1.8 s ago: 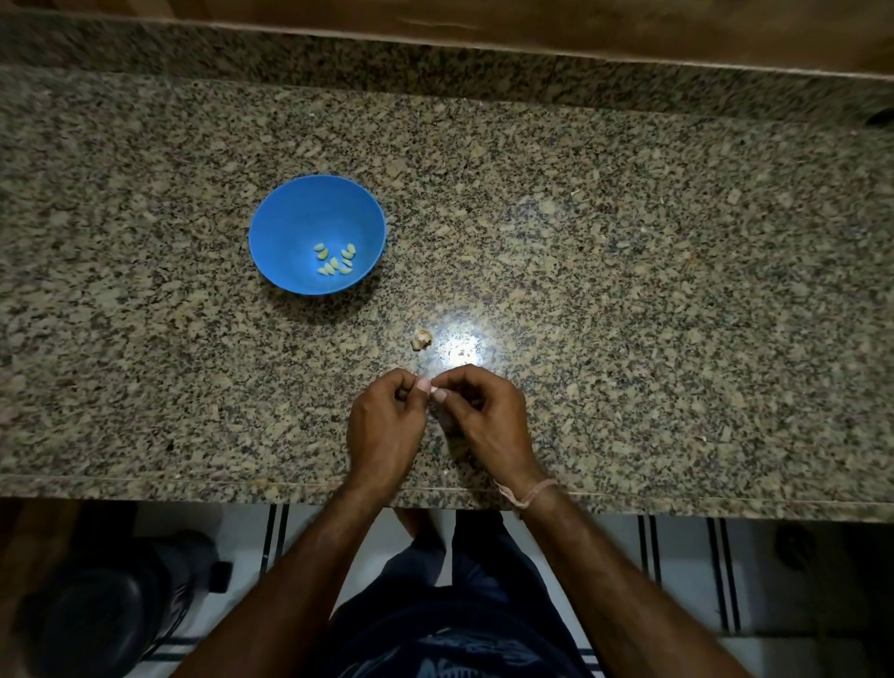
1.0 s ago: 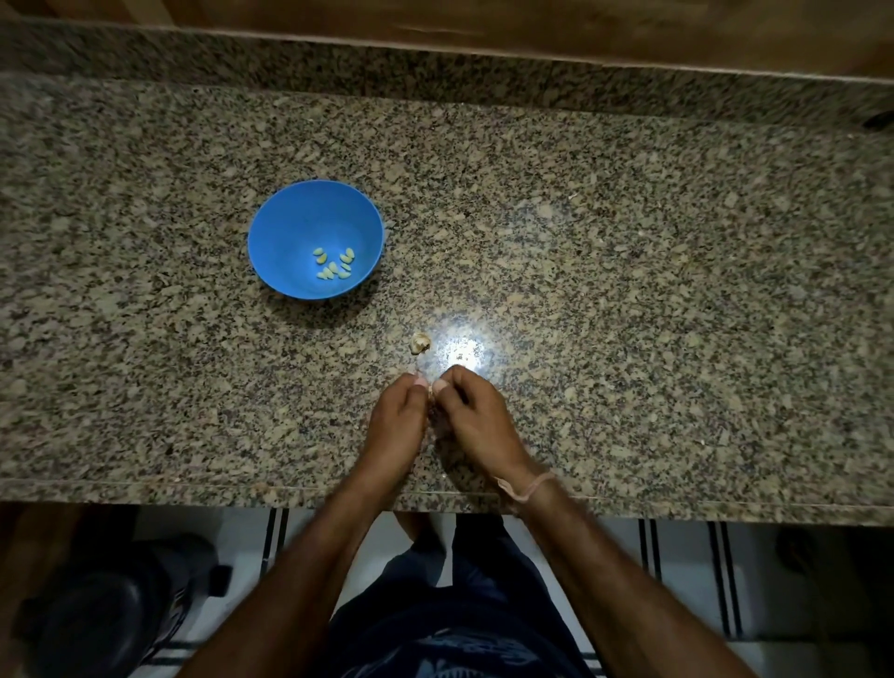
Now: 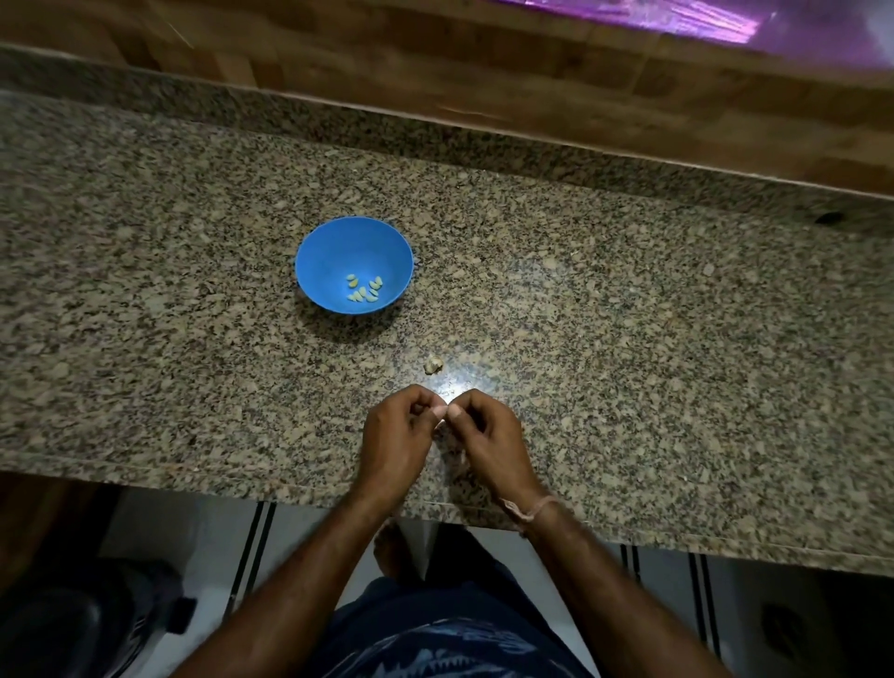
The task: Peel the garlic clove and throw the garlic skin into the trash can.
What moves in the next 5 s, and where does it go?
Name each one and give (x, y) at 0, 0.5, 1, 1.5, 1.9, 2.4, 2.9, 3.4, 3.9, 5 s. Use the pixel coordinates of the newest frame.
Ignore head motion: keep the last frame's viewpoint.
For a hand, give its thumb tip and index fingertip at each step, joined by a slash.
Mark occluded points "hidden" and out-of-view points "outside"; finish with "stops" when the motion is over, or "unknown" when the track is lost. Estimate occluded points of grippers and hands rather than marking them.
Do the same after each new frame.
small slender garlic clove: (446, 412) (451, 400) (460, 395) (463, 394) (462, 396) (464, 401) (458, 403) (466, 404) (468, 407) (459, 405)
left hand: (439, 403)/(441, 408) (454, 395)/(459, 401) (459, 392)/(469, 394) (457, 390)/(469, 410) (465, 391)/(463, 385) (461, 393)/(461, 391) (451, 398)/(461, 398) (465, 399)/(465, 399) (466, 400)/(466, 411) (457, 396)/(463, 400)
right hand: (447, 405)/(446, 418) (461, 397)/(457, 392) (474, 391)/(466, 383) (476, 386)/(467, 393) (475, 388)/(468, 402) (474, 397)/(465, 405) (466, 401)/(458, 407) (472, 402)/(468, 409) (475, 399)/(481, 417) (469, 398)/(471, 412)

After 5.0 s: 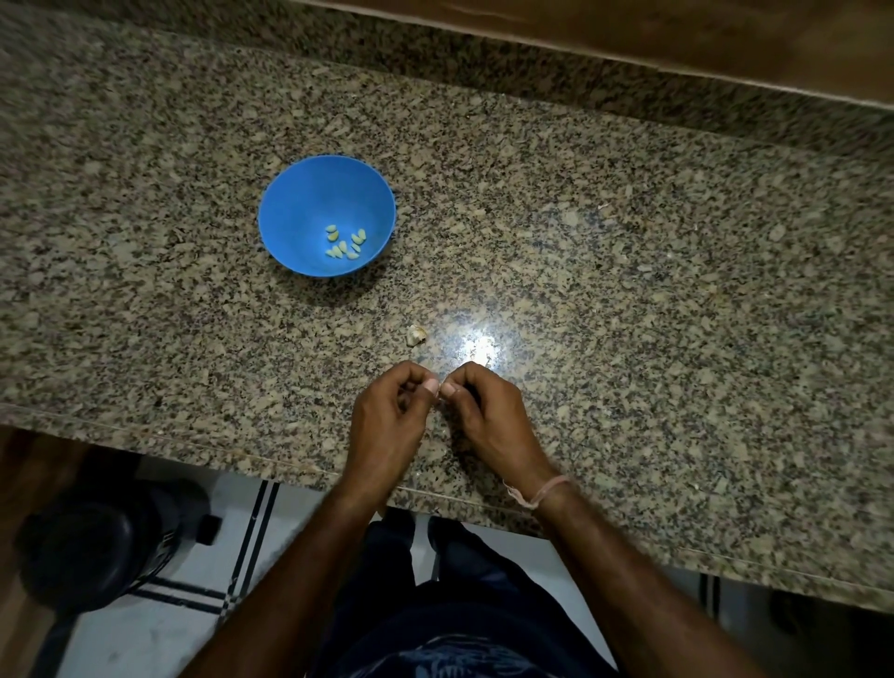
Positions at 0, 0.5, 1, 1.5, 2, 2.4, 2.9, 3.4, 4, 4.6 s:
small slender garlic clove: (439, 386) (436, 383) (441, 382) (432, 378) (424, 387) (394, 379) (358, 369) stops
left hand: (432, 379)/(438, 384) (430, 372)/(442, 388) (433, 381)/(439, 375) (421, 373)/(428, 382) (416, 381)/(420, 378) (378, 386)/(369, 364) (409, 414)/(402, 385) (428, 380)/(436, 370) (393, 409)/(406, 411) (388, 420)/(396, 422)
right hand: (447, 381)/(448, 397) (444, 386)/(445, 390) (445, 380)/(446, 387) (457, 379)/(449, 372) (429, 380)/(419, 387) (464, 391)/(458, 365) (429, 404)/(458, 350) (491, 416)/(511, 361) (430, 420)/(433, 361) (411, 417)/(438, 353)

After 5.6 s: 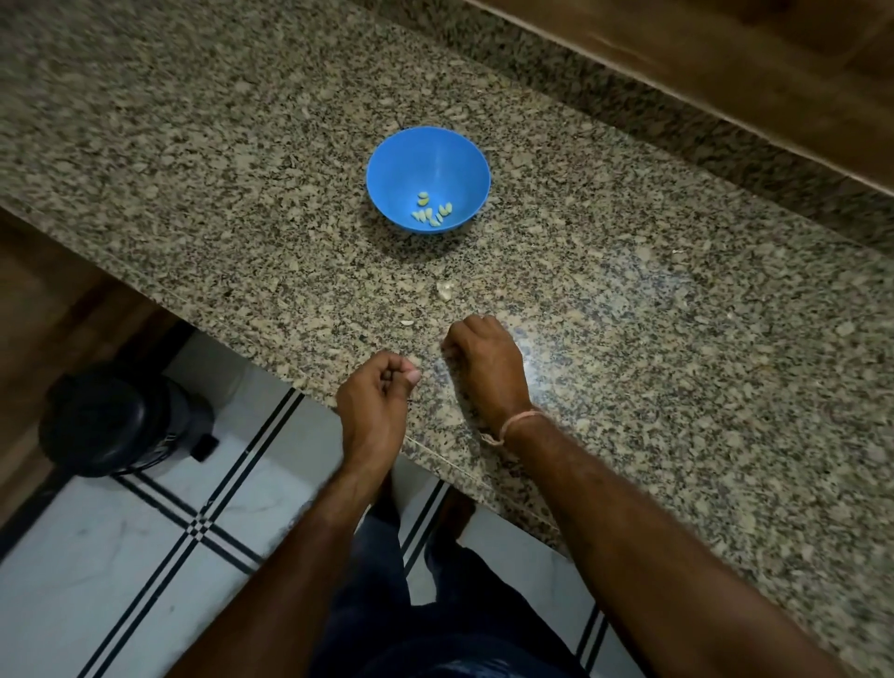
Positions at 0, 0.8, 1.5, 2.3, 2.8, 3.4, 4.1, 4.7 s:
bits of garlic skin: (411, 372) (227, 401) hidden hidden (92, 422) hidden hidden hidden
left hand: (412, 373)/(415, 375) (213, 400)/(211, 402) outside (43, 431)/(46, 429) (76, 417)/(86, 412) (37, 421)/(55, 418) outside (315, 341)/(316, 309)
right hand: (453, 346)/(451, 347) (255, 402)/(236, 411) outside (73, 419)/(57, 419) (95, 411)/(114, 423) (66, 412)/(84, 414) outside (347, 357)/(363, 336)

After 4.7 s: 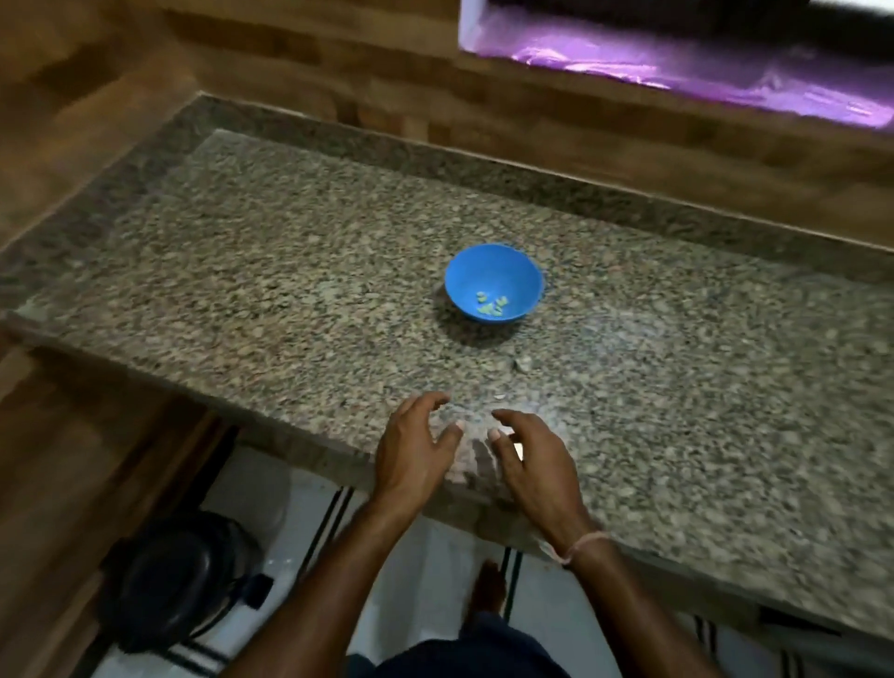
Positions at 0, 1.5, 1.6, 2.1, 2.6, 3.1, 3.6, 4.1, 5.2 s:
partial garlic bulb: (522, 363) (522, 363) (521, 367) (553, 374) (580, 374) (584, 379) (577, 384) (573, 400) (541, 387)
left hand: (459, 421)/(448, 396) (532, 359)/(530, 343) (533, 364)/(532, 345) (560, 371)/(563, 355) (590, 362)/(588, 352) (602, 367)/(595, 365) (586, 381)/(585, 370) (579, 390)/(578, 382) (558, 409)/(535, 393)
right hand: (492, 428)/(493, 410) (538, 397)/(553, 355) (536, 396)/(553, 353) (576, 372)/(575, 355) (603, 372)/(600, 362) (612, 375)/(601, 371) (597, 377)/(592, 384) (593, 388)/(585, 387) (589, 418)/(589, 421)

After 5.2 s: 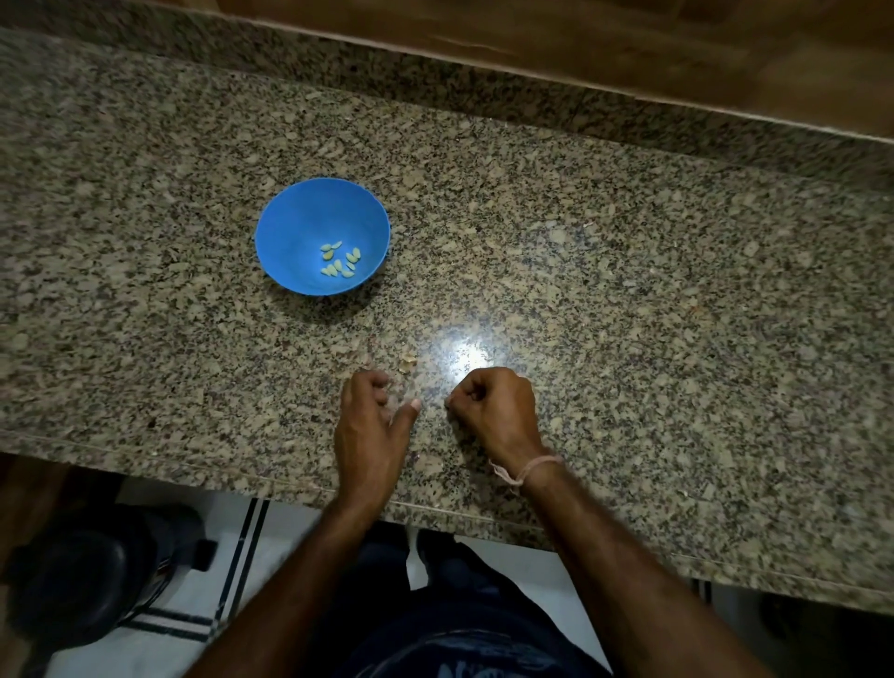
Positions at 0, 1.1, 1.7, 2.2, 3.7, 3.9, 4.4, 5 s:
garlic clove: (450, 404) (431, 401) (432, 391) (435, 397) (424, 395) (426, 397) (428, 397) (426, 384)
left hand: (417, 397)/(388, 380) (426, 390)/(430, 409) (424, 387)/(428, 386) (433, 391)/(429, 400) (414, 391)/(412, 409) (419, 390)/(424, 417) (422, 394)/(422, 414) (418, 377)/(419, 400)
right hand: (458, 399)/(454, 406) (430, 403)/(436, 401) (440, 392)/(436, 397) (438, 397)/(439, 397) (432, 393)/(434, 416) (433, 394)/(435, 415) (435, 388)/(436, 409) (436, 379)/(435, 400)

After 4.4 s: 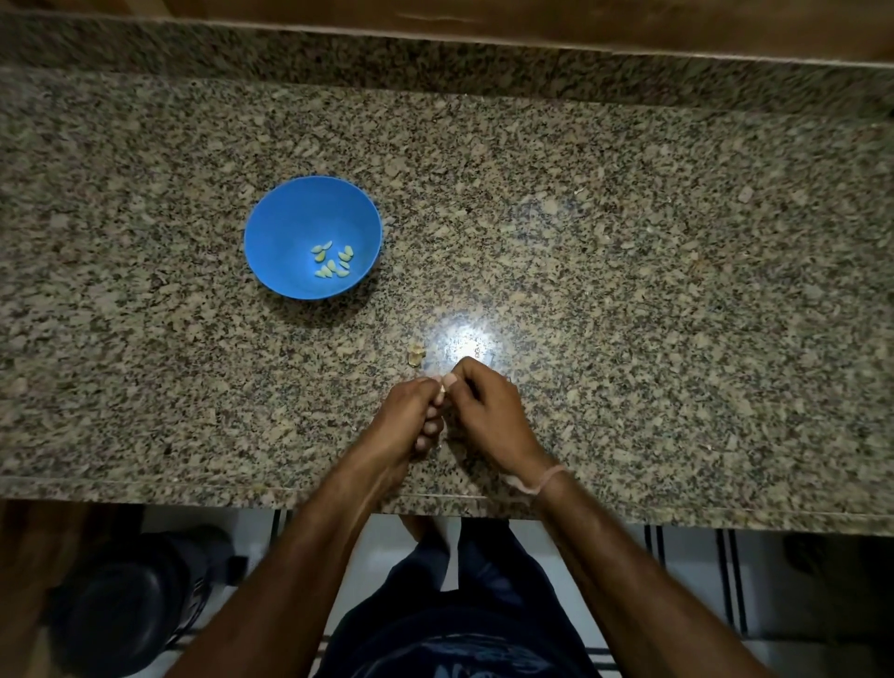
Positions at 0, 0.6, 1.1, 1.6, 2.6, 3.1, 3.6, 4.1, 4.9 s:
garlic clove: (443, 386) (440, 373) (438, 379) (440, 384) (452, 381) (456, 375) (452, 372) (448, 369) (445, 364)
left hand: (436, 383)/(440, 404) (430, 367)/(435, 391) (436, 374)/(437, 403) (435, 372)/(445, 387) (439, 369)/(444, 378) (449, 378)/(457, 383) (441, 377)/(449, 373) (441, 373)/(449, 378) (445, 361)/(450, 374)
right hand: (448, 376)/(453, 397) (448, 367)/(451, 388) (445, 369)/(450, 390) (449, 373)/(449, 389) (454, 385)/(455, 378) (457, 380)/(453, 375) (453, 376)/(447, 375) (449, 376)/(445, 376) (452, 366)/(446, 356)

